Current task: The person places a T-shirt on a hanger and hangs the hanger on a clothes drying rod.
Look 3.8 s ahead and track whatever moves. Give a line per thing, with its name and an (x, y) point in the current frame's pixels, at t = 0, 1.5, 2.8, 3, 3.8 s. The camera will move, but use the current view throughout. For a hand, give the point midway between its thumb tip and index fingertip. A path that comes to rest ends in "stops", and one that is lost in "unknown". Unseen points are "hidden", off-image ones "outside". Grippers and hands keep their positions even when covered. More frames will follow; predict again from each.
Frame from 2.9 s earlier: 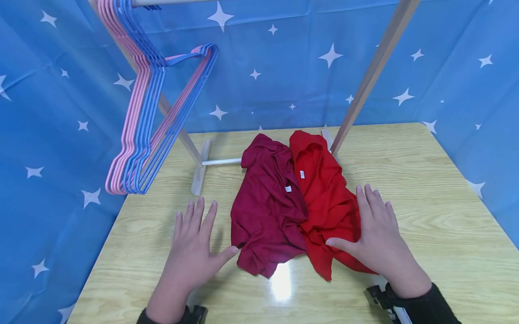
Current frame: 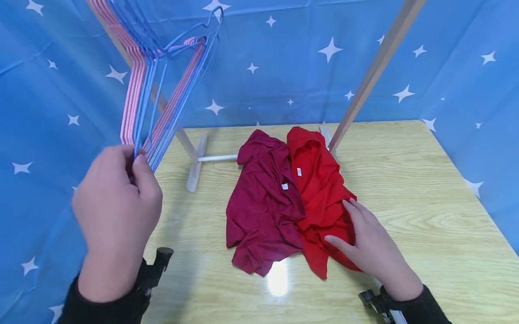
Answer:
blue plastic hanger: (166, 56) (223, 176) (230, 180) (231, 180) (203, 180)
left hand: (139, 155) (221, 238) (222, 241) (223, 241) (210, 239)
right hand: (333, 220) (306, 161) (299, 148) (299, 147) (302, 114)

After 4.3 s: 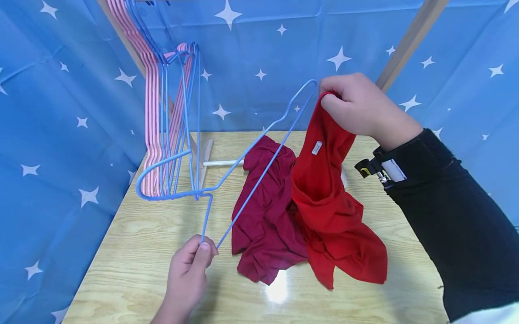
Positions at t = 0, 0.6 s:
right hand: (327, 104) (319, 95)

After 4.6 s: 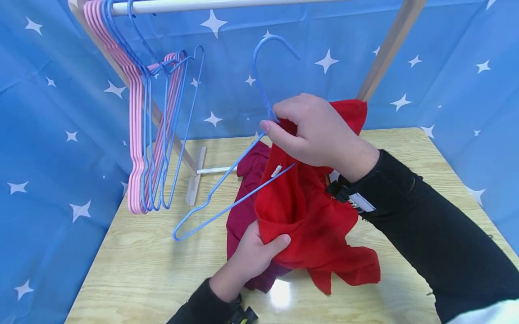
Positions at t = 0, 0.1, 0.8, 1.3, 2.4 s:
red T-shirt: (315, 216) (313, 217) (298, 221) (285, 217) (279, 234)
blue plastic hanger: (271, 117) (275, 117) (284, 114) (288, 115) (254, 162)
left hand: (287, 227) (284, 233) (245, 222) (209, 235) (233, 239)
right hand: (276, 134) (278, 134) (282, 133) (287, 133) (256, 172)

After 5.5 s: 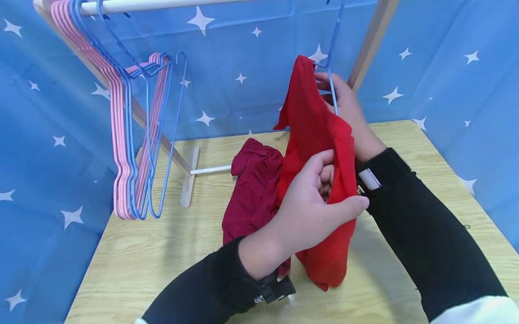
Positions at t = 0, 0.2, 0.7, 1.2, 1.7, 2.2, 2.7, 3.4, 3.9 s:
red T-shirt: (315, 140) (314, 146) (322, 160) stops
left hand: (353, 177) (350, 185) (341, 214) (306, 236) (274, 231) (188, 185) (134, 163) (142, 156) (147, 160)
right hand: (307, 95) (320, 115) (346, 223) (279, 228) (269, 220) (270, 203) (266, 197) stops

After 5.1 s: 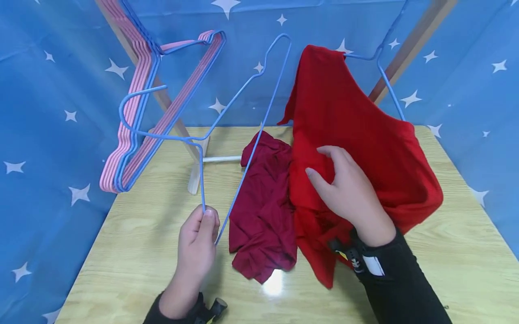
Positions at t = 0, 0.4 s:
blue plastic hanger: (197, 141) (203, 152)
right hand: (312, 160) (279, 153)

